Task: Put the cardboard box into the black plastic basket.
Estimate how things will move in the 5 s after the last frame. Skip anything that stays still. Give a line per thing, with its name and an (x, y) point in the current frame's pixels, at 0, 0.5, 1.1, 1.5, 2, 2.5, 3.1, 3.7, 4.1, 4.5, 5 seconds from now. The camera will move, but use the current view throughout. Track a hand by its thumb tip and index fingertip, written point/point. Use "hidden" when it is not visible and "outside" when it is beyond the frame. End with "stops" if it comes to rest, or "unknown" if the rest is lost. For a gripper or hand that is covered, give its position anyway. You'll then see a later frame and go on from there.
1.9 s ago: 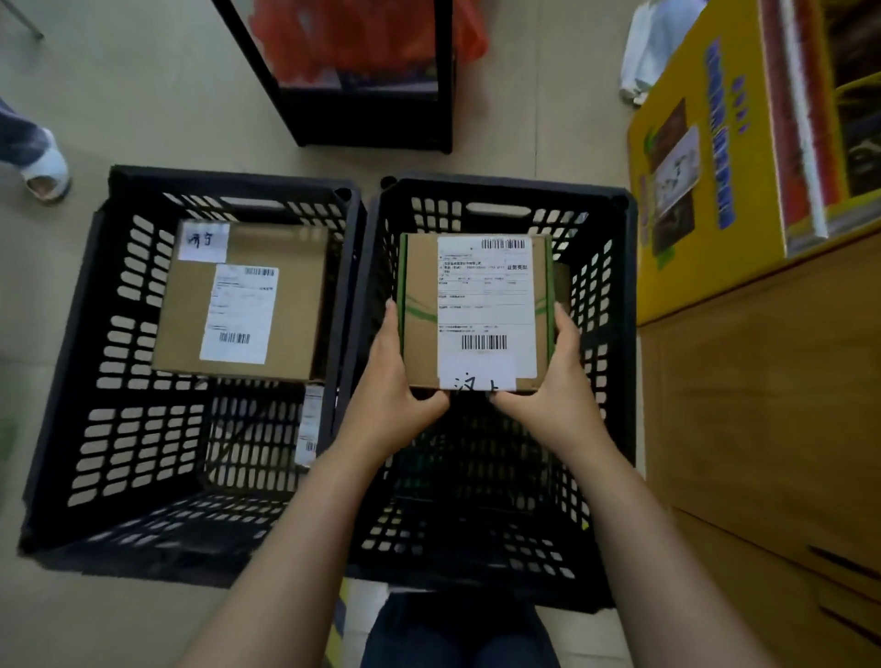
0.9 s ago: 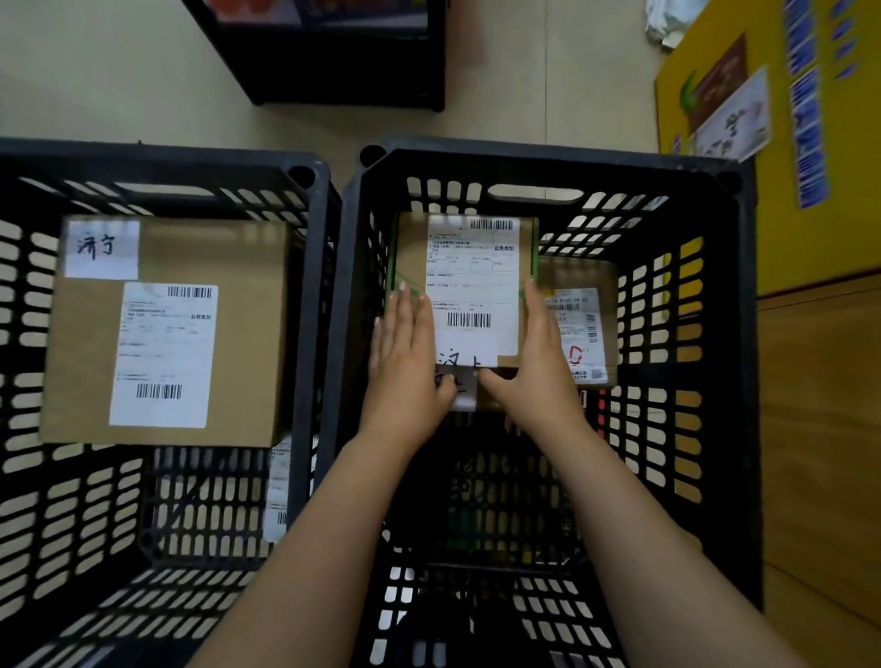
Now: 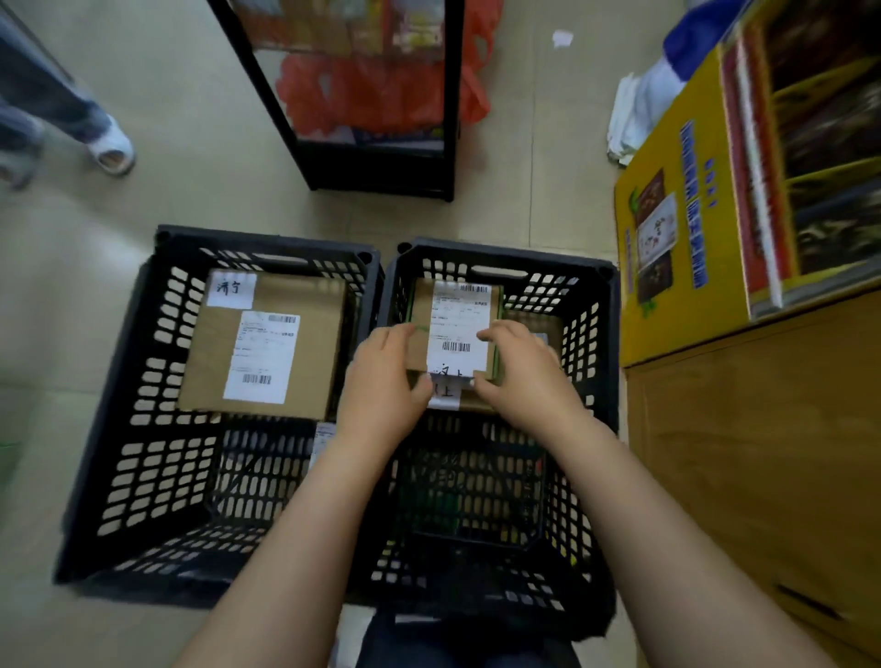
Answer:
left hand: (426, 368)/(413, 317) outside/(46, 608) unknown
right hand: (472, 376)/(478, 327) (262, 626)/(227, 490) unknown

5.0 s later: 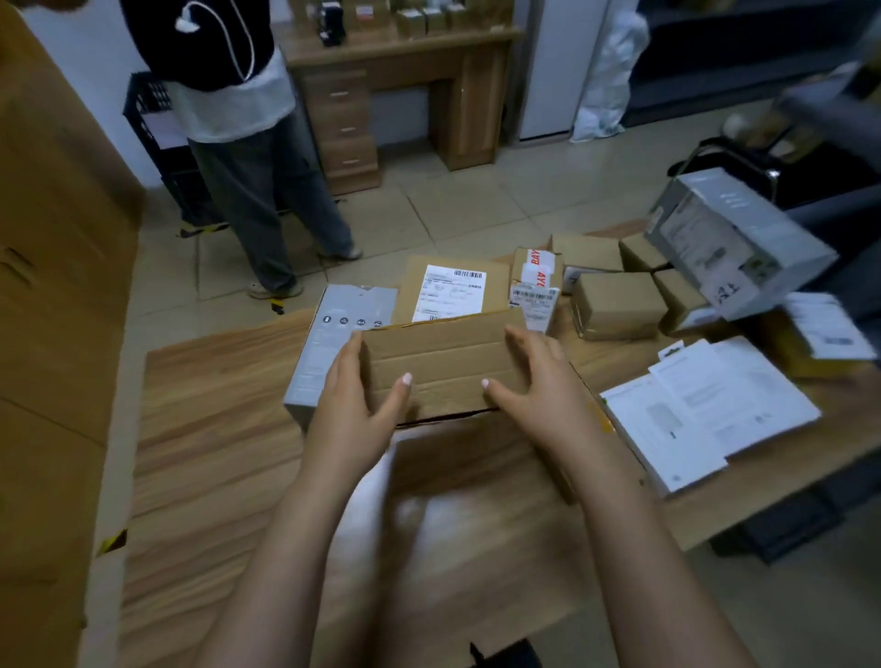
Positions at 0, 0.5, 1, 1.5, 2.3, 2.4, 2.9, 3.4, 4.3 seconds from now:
flat cardboard box with yellow tape and large label: (443, 366) (424, 507) (430, 523) (447, 536) (452, 532) (457, 527) (479, 501) (478, 496) (629, 360)
left hand: (406, 374)/(358, 328) (369, 516)/(326, 455) (368, 549)/(345, 503) (400, 601)/(385, 523) (428, 621)/(393, 527) (439, 635)/(405, 533) (479, 618)/(450, 528) (408, 580)/(397, 526) (430, 444)/(437, 364)
right hand: (485, 384)/(504, 327) (476, 521)/(514, 470) (488, 540)/(517, 515) (502, 578)/(529, 531) (478, 586)/(500, 537) (479, 572)/(496, 525) (520, 548)/(518, 497) (452, 575)/(533, 507) (496, 505)/(792, 510)

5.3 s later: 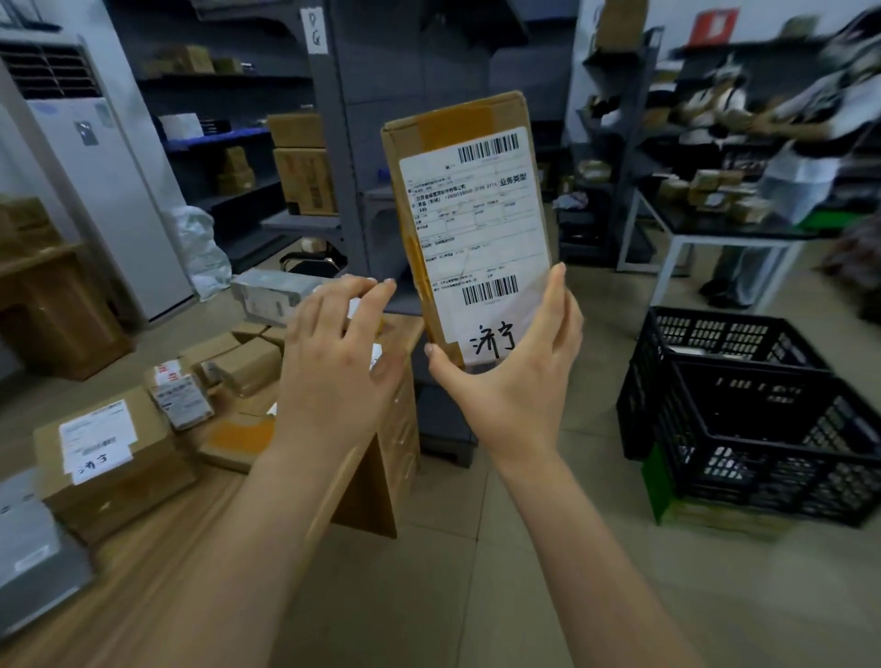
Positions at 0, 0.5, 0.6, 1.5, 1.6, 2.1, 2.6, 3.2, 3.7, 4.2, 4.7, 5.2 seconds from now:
flat cardboard box with yellow tape and large label: (472, 231) (659, 266) (678, 270) outside outside hidden hidden hidden hidden hidden outside outside
left hand: (394, 349)/(380, 283) (559, 359)/(562, 296) (576, 354)/(581, 294) (779, 413)/(821, 355) (834, 450)/outside outside unknown
right hand: (432, 343)/(564, 269) (605, 362)/(757, 311) (620, 357)/(775, 314) (819, 426)/outside (879, 464)/outside unknown

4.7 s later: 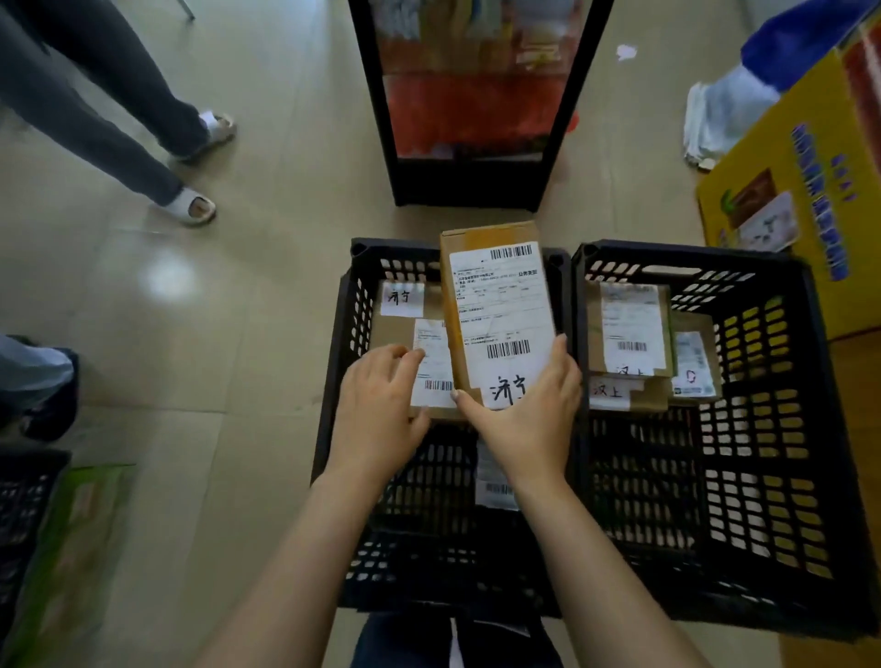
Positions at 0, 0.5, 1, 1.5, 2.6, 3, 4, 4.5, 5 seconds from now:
flat cardboard box with yellow tape and large label: (500, 317) (460, 341) (448, 330) (450, 329) (450, 329) (450, 329) hidden hidden hidden
left hand: (423, 416)/(415, 359) (430, 414)/(425, 357) (424, 386)/(411, 334) (415, 382)/(408, 332) outside unknown
right hand: (457, 388)/(566, 331) (439, 385)/(503, 353) (440, 373)/(485, 339) (451, 365)/(479, 323) outside unknown

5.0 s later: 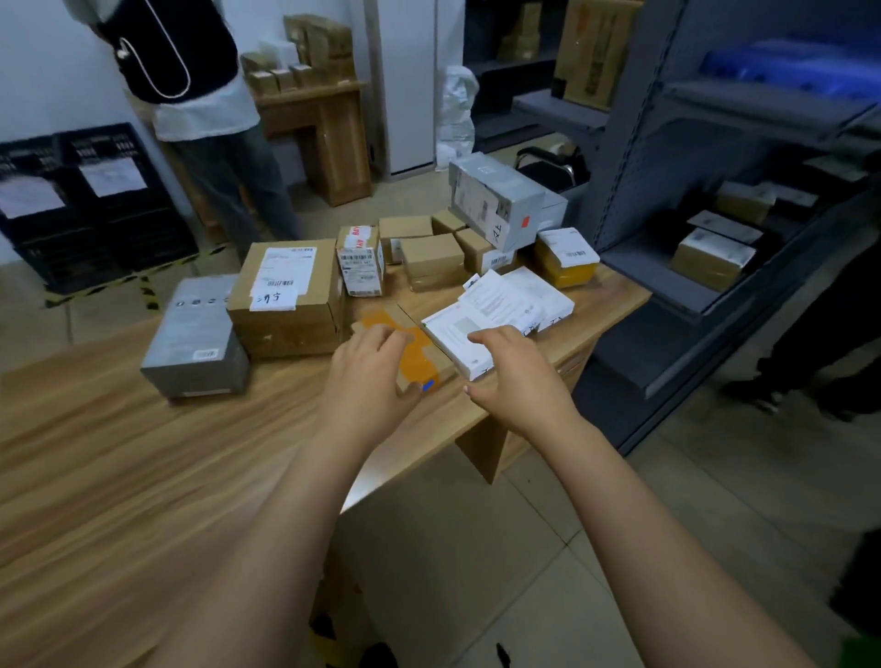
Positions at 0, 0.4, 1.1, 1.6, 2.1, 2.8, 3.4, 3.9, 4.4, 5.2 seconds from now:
flat cardboard box with wide orange tape: (406, 348) (406, 348) (400, 343) (398, 356) (357, 357) (342, 392) (341, 393) (347, 387) (374, 248) (516, 46)
left hand: (423, 376)/(413, 327) (400, 356)/(395, 319) (421, 385)/(389, 341) (416, 420)/(382, 360) (368, 424)/(351, 350) (336, 463)/(327, 416) (297, 464)/(287, 429) (288, 451)/(281, 426) (309, 347)/(299, 297) (434, 183)/(421, 114)
right hand: (463, 381)/(467, 327) (442, 350)/(442, 312) (434, 369)/(426, 331) (431, 385)/(423, 341) (387, 402)/(374, 364) (359, 446)/(367, 397) (320, 433)/(371, 389) (321, 442)/(385, 389) (344, 317)/(426, 252) (476, 160)/(593, 72)

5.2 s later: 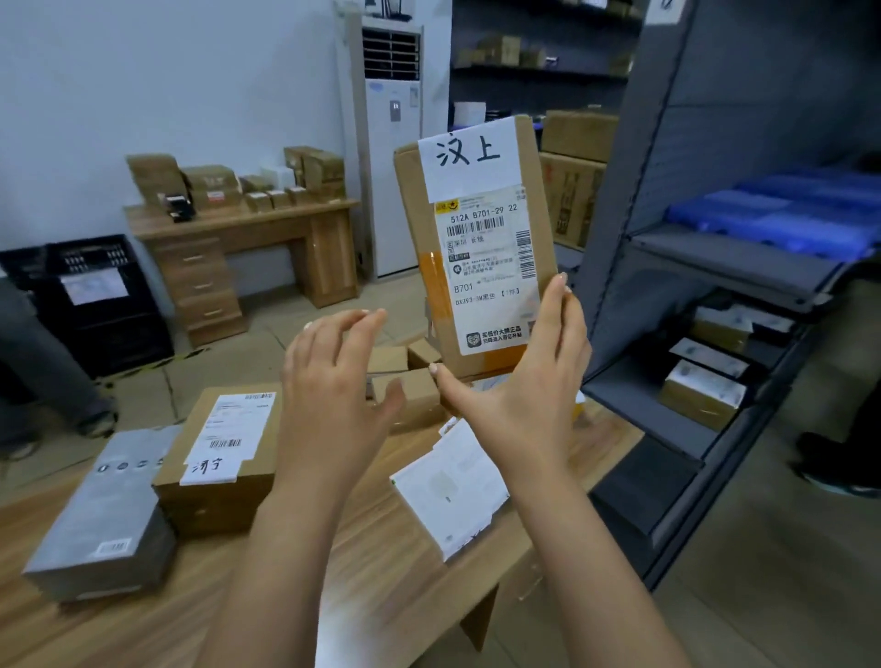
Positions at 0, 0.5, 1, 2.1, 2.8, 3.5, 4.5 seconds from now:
flat cardboard box with wide orange tape: (478, 248) (554, 258) (559, 298) hidden hidden hidden hidden
left hand: (391, 382)/(374, 313) (484, 369)/(479, 306) (463, 407)/(469, 343) unknown
right hand: (438, 363)/(563, 279) (516, 350)/(630, 276) (495, 388)/(646, 320) unknown

